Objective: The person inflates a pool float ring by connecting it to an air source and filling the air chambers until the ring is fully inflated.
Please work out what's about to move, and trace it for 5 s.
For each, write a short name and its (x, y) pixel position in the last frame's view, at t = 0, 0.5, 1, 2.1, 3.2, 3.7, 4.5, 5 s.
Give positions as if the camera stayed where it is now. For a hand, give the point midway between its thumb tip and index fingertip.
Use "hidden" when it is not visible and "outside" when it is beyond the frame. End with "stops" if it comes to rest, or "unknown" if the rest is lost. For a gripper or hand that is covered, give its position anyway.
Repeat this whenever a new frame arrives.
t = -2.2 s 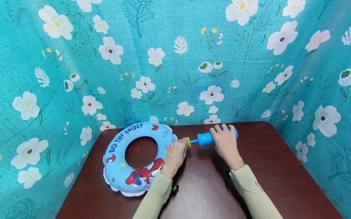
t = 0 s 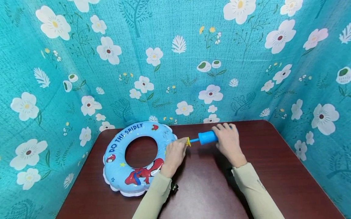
blue hand air pump: (208, 137) (221, 134) (202, 139) (225, 132) (218, 133) (219, 133) (203, 139) (223, 133)
right hand: (219, 134) (232, 131) (213, 136) (235, 129) (229, 130) (229, 129) (213, 135) (233, 130)

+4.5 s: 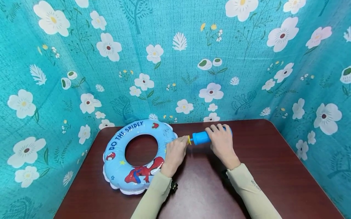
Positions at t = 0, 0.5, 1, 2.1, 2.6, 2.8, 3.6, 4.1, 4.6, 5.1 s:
blue hand air pump: (203, 137) (223, 132) (227, 130) (200, 139) (210, 135) (218, 132) (222, 132) (203, 137) (202, 138) (225, 131)
right hand: (213, 133) (233, 129) (238, 128) (210, 135) (221, 131) (228, 129) (232, 129) (213, 134) (212, 136) (235, 129)

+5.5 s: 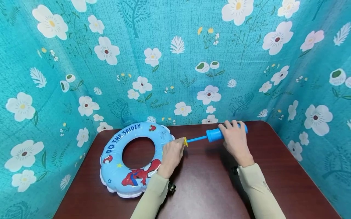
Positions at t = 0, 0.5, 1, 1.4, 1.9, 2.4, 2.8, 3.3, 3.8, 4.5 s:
blue hand air pump: (216, 134) (198, 141) (218, 135) (225, 133) (218, 135) (198, 141) (203, 140) (224, 134) (207, 138) (206, 139)
right hand: (225, 132) (209, 139) (229, 132) (236, 131) (228, 132) (207, 138) (212, 138) (234, 132) (217, 136) (215, 137)

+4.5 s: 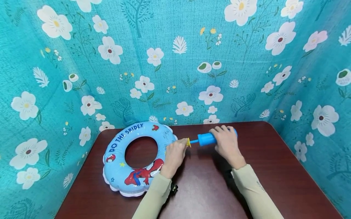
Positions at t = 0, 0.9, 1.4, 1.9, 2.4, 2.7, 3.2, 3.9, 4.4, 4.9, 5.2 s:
blue hand air pump: (207, 139) (221, 133) (200, 140) (205, 139) (226, 133) (227, 132) (205, 139) (213, 136) (225, 132) (221, 134) (209, 137)
right hand: (217, 137) (231, 131) (211, 138) (215, 136) (235, 131) (235, 130) (215, 136) (223, 133) (236, 130) (230, 131) (217, 135)

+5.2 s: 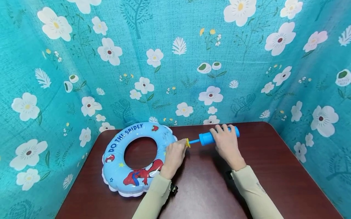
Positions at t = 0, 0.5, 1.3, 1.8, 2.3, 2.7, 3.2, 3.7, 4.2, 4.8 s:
blue hand air pump: (208, 138) (200, 141) (225, 136) (210, 139) (200, 142) (216, 137) (225, 134) (205, 139) (200, 141) (226, 133)
right hand: (217, 136) (209, 139) (235, 134) (219, 136) (209, 140) (226, 136) (234, 132) (215, 136) (210, 138) (235, 132)

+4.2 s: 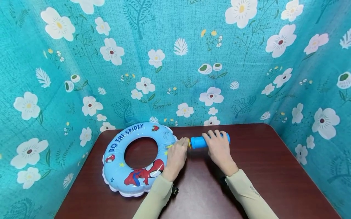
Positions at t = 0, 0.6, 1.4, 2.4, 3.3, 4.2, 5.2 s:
blue hand air pump: (201, 142) (226, 134) (203, 141) (225, 133) (200, 140) (217, 134) (201, 140)
right hand: (210, 139) (235, 133) (211, 137) (233, 130) (206, 139) (226, 131) (210, 136)

